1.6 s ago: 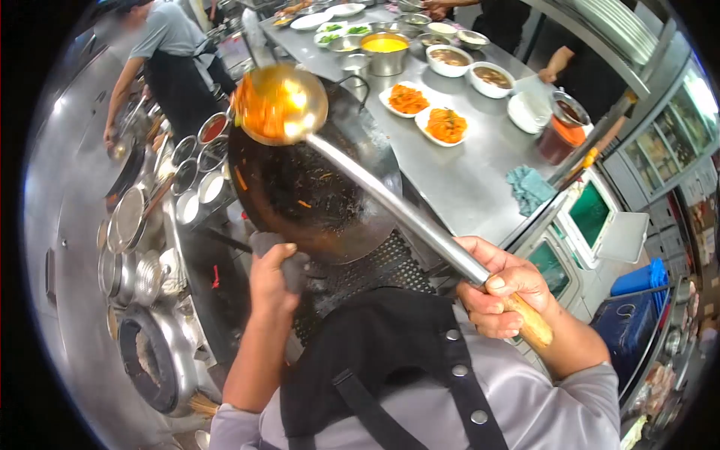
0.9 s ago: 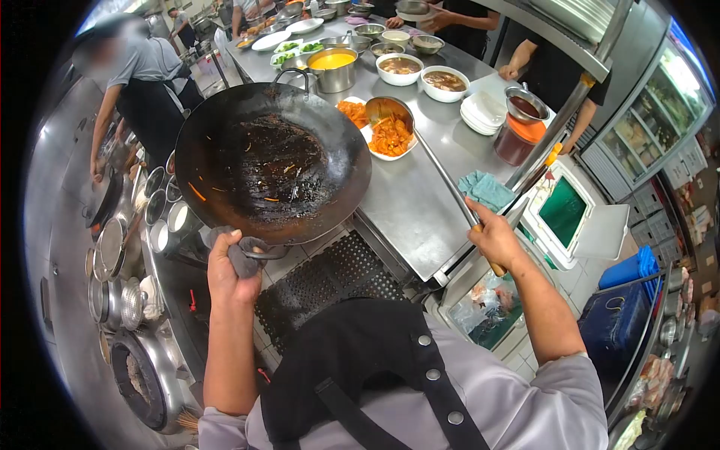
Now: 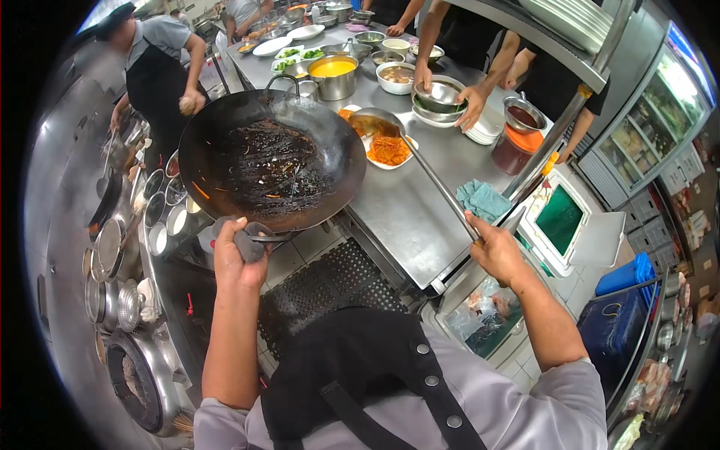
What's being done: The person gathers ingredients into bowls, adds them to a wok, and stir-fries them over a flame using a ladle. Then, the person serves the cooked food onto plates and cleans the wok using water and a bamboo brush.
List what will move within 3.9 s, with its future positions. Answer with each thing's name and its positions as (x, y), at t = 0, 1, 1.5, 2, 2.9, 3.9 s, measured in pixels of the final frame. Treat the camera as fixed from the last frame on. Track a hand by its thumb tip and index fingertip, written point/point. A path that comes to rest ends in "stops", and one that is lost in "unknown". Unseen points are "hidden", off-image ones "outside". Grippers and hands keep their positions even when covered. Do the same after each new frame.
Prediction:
black wok: (272, 161) (145, 301) (127, 378) stops
steel ladle with wooden handle: (425, 169) (146, 219) (85, 319) (95, 331) (87, 283) (95, 311)
dark gray cloth: (238, 240) (140, 394) (134, 392) (143, 387) (174, 397) outside
left hand: (243, 218)/(238, 217) (126, 376)/(132, 368) (126, 390)/(128, 388) (136, 388)/(140, 387) (167, 402)/(169, 399) outside
right hand: (476, 245)/(469, 212) (201, 309)/(186, 275) (100, 330)/(92, 317) (90, 325)/(90, 325) (77, 276)/(78, 274) (110, 297)/(102, 296)

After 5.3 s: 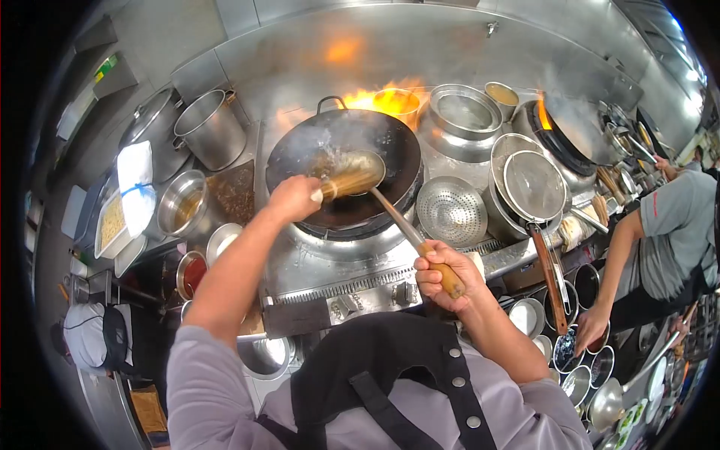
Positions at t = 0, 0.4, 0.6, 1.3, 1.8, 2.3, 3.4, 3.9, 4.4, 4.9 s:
steel ladle with wooden handle: (396, 217) (393, 214) (389, 213) (392, 201) (477, 239) (468, 265) (498, 150) (495, 131) (461, 172) (466, 251)
bamboo wok brush: (342, 184) (335, 184) (285, 175) (329, 176) (347, 200) (378, 172) (353, 162) (349, 198) (390, 167) (327, 141)
left hand: (312, 200)/(314, 182) (309, 206)/(308, 189) (262, 192)/(263, 177) (307, 189)/(301, 181) (321, 194)/(319, 181) (368, 171)/(363, 161) (336, 174)/(343, 164) (326, 205)/(330, 189) (378, 185)/(374, 172) (320, 174)/(323, 166)
right hand: (432, 248)/(429, 238) (441, 244)/(429, 235) (453, 277)/(437, 247) (415, 251)/(411, 227) (478, 320)/(489, 289) (450, 305)/(449, 303) (504, 232)/(513, 210) (510, 133)/(509, 135) (492, 236)/(491, 215) (470, 337)/(481, 312)

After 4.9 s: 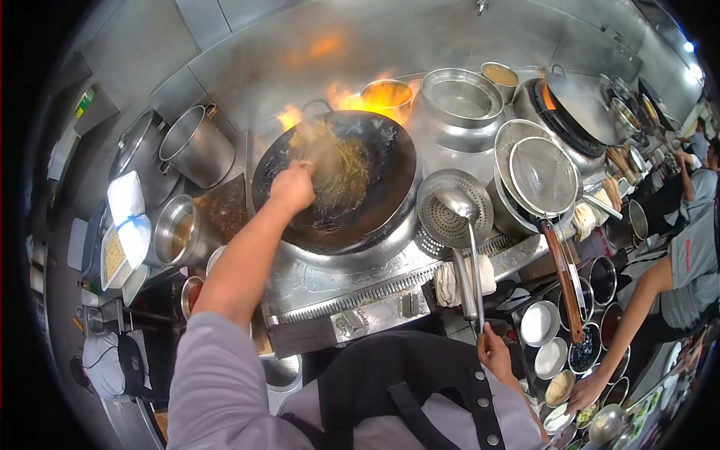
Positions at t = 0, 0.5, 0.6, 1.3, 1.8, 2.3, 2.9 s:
steel ladle with wooden handle: (474, 256) (464, 295) (464, 295) hidden hidden hidden hidden
dark gray cloth: (233, 328) (233, 328) (233, 328) (232, 317) (238, 370) (246, 348) (319, 262)
bamboo wok brush: (311, 152) (338, 179) (362, 194) (266, 194) (272, 181) (277, 163) (268, 173)
left hand: (305, 191)/(307, 181) (334, 188)/(343, 185) (357, 243)/(353, 223) (235, 322)/(214, 307) (214, 372)/(228, 346) (245, 355)/(239, 331) (325, 272)/(312, 240)
right hand: (481, 348)/(492, 321) (412, 201)/(396, 201) (380, 199)/(373, 197) (279, 196)/(278, 183) (286, 192)/(288, 169) (291, 186)/(288, 164) (299, 192)/(286, 173)

